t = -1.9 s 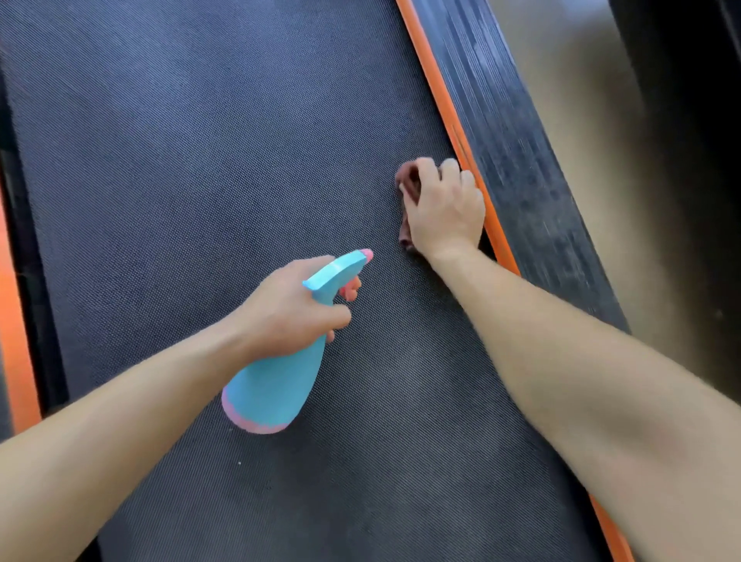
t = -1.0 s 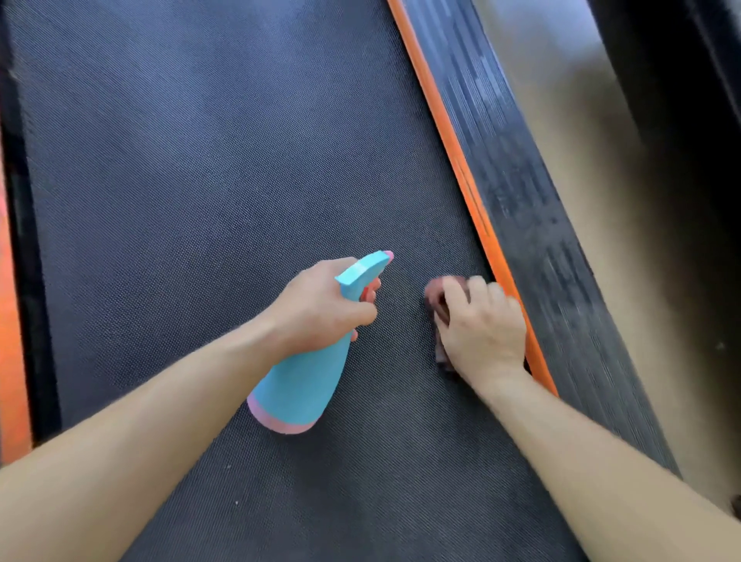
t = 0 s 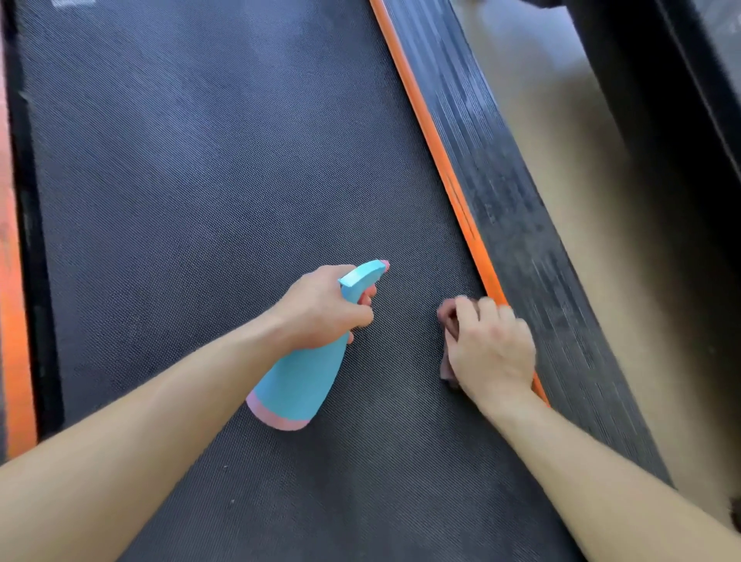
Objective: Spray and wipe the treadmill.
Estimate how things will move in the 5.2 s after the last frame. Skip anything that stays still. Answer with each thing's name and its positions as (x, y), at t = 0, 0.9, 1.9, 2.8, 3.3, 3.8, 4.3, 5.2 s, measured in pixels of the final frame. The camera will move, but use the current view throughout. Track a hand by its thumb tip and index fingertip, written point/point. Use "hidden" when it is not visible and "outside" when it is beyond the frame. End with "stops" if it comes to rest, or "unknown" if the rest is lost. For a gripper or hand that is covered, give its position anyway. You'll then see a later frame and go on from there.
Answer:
blue and pink spray bottle: (314, 353) (299, 360) (142, 492) outside outside outside outside outside
brown cleaning cloth: (454, 340) (422, 298) (295, 331) (277, 442) (294, 541) (234, 478) (188, 523) outside
left hand: (364, 316)/(370, 305) (344, 319)/(357, 292) (181, 431)/(211, 375) outside outside outside outside outside
right hand: (455, 329)/(470, 318) (418, 293)/(435, 277) (288, 328)/(304, 306) (267, 441)/(278, 415) (288, 554)/(298, 508) (218, 470)/(234, 437) (177, 523)/(175, 490) outside

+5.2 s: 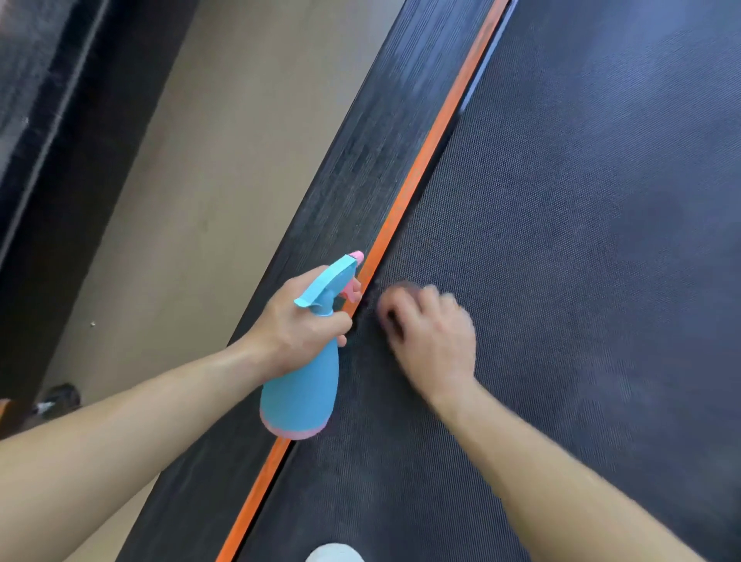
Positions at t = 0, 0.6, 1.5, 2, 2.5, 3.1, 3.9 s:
blue and pink spray bottle: (308, 357) (322, 333) (324, 332) (338, 336) (378, 326) (354, 338) (308, 343)
brown cleaning cloth: (397, 317) (381, 349) (431, 277) (417, 285) (476, 319) (454, 374) (414, 255)
left hand: (342, 322)/(368, 282) (357, 293)/(382, 250) (357, 289)/(379, 245) (376, 294)/(399, 241) (416, 292)/(441, 257) (386, 301)/(416, 245) (340, 303)/(365, 263)
right hand: (394, 318)/(405, 307) (379, 358)/(387, 336) (428, 268)/(442, 261) (417, 276)/(430, 268) (476, 310)/(490, 302) (449, 374)/(463, 356) (408, 254)/(423, 239)

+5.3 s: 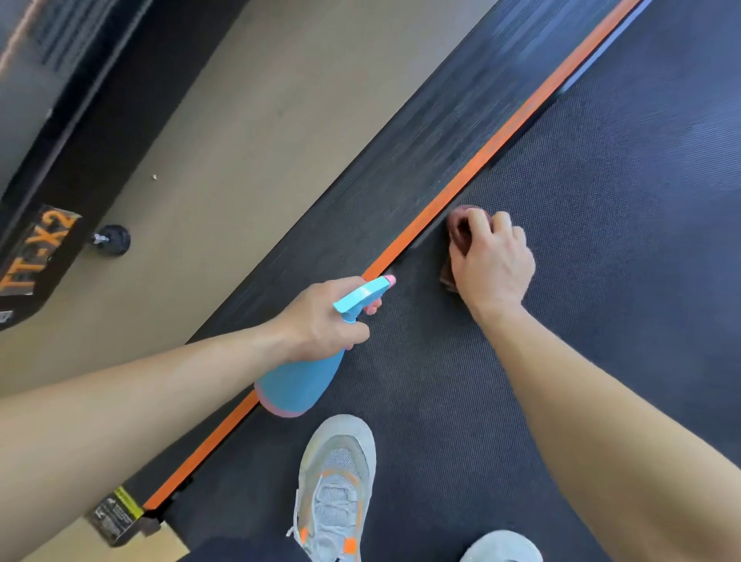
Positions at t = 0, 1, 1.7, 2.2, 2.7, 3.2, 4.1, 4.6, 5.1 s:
blue and pink spray bottle: (318, 353) (289, 397) (296, 325) (347, 294) (397, 242) (531, 231) (626, 395) (591, 446) (582, 463)
brown cleaning cloth: (460, 245) (467, 264) (430, 266) (467, 254) (506, 210) (578, 260) (620, 473) (602, 496) (590, 521)
left hand: (358, 333)/(380, 308) (326, 368)/(339, 349) (330, 298)/(352, 272) (391, 264)/(405, 248) (439, 219)/(469, 193) (593, 224)/(639, 201) (697, 428)/(696, 419) (653, 478)/(657, 468) (639, 483)/(651, 480)
right hand: (455, 241)/(473, 225) (465, 253)/(492, 241) (426, 270)/(445, 257) (460, 255)/(482, 243) (504, 207)/(522, 194) (576, 258)/(604, 244) (617, 467)/(648, 471) (600, 492)/(638, 506) (586, 514)/(619, 533)

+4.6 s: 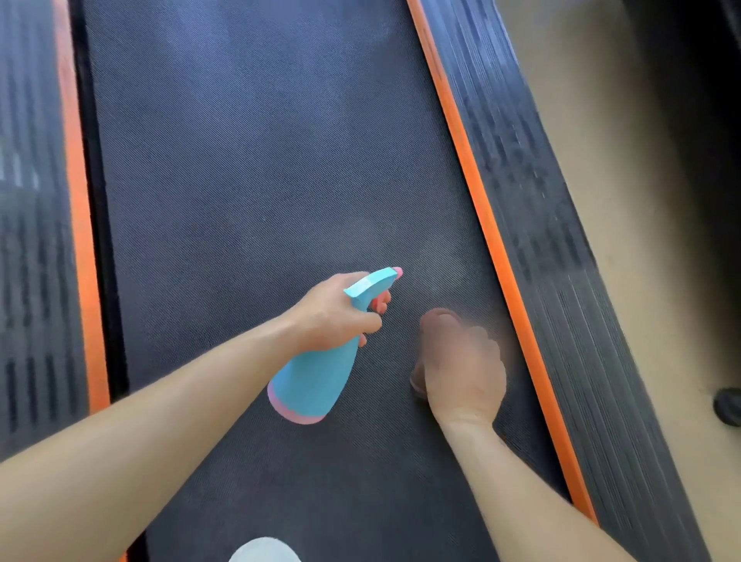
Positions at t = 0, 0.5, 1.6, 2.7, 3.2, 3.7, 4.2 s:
blue and pink spray bottle: (328, 355) (339, 371) (311, 337) (305, 322) (260, 326) (230, 327) (221, 336)
brown cleaning cloth: (431, 351) (448, 373) (412, 336) (401, 298) (368, 297) (337, 325) (324, 340)
left hand: (372, 325)/(380, 313) (378, 336)/(386, 323) (347, 302)/(364, 267) (335, 284)/(354, 235) (290, 287)/(301, 235) (263, 287)/(276, 237) (254, 290)/(259, 241)
right hand: (428, 350)/(448, 329) (443, 372)/(465, 357) (407, 340)/(415, 316) (398, 288)/(409, 269) (360, 293)/(366, 276) (333, 326)/(334, 306) (320, 345)/(320, 323)

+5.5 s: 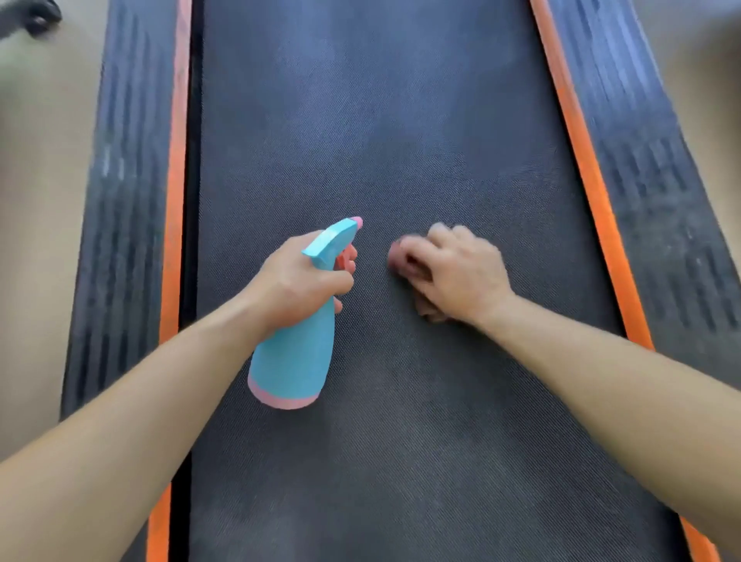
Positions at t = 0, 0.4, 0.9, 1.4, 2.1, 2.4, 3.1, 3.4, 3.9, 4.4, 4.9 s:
blue and pink spray bottle: (301, 326) (260, 360) (226, 408) (190, 487) (150, 536) (159, 525) (225, 474) (294, 419) (313, 407) (296, 434) (374, 443)
brown cleaning cloth: (416, 276) (366, 351) (351, 355) (326, 356) (290, 492) (268, 387) (388, 362) (419, 490) (428, 508) (427, 390) (532, 373)
left hand: (343, 281)/(363, 245) (301, 316)/(319, 272) (266, 359)/(286, 306) (224, 422)/(243, 358) (183, 465)/(205, 408) (188, 455)/(209, 390) (264, 418)/(281, 353) (333, 373)/(354, 317) (358, 370)/(381, 313) (344, 390)/(368, 333) (424, 406)/(458, 368)
right hand: (405, 267)/(410, 250) (363, 354)/(364, 327) (344, 358)/(353, 333) (315, 348)/(327, 332) (285, 490)/(289, 462) (259, 386)/(265, 363) (381, 353)/(391, 332) (413, 484)/(410, 459) (424, 497)/(427, 470) (420, 384)/(435, 366) (530, 361)/(549, 346)

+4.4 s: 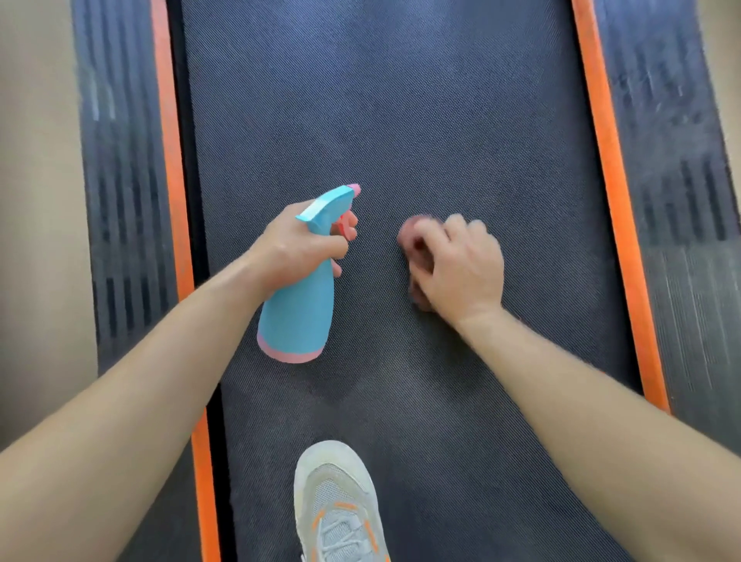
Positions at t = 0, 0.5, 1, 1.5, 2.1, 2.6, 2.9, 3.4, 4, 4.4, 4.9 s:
blue and pink spray bottle: (303, 285) (372, 291) (441, 255) (425, 266) (430, 267) (435, 265) (413, 269) (372, 274) (235, 320) (261, 342) (256, 465)
brown cleaning cloth: (419, 258) (517, 239) (528, 261) (547, 321) (555, 328) (511, 348) (510, 226) (475, 204) (349, 205) (412, 374) (425, 421)
left hand: (343, 248)/(363, 196) (415, 259)/(446, 223) (488, 225)/(525, 195) (469, 238)/(503, 210) (475, 240)/(504, 213) (490, 243)/(508, 217) (467, 244)/(486, 218) (412, 244)/(439, 210) (263, 281)/(276, 219) (290, 304)/(306, 264) (290, 427)/(302, 370)
right hand: (413, 252)/(427, 237) (515, 227)/(534, 214) (529, 251)/(544, 230) (547, 316)/(567, 298) (564, 323)/(586, 312) (515, 350)/(532, 323) (510, 221)/(529, 208) (474, 194)/(498, 181) (346, 200)/(361, 181) (413, 376)/(417, 351) (406, 403)/(421, 375)

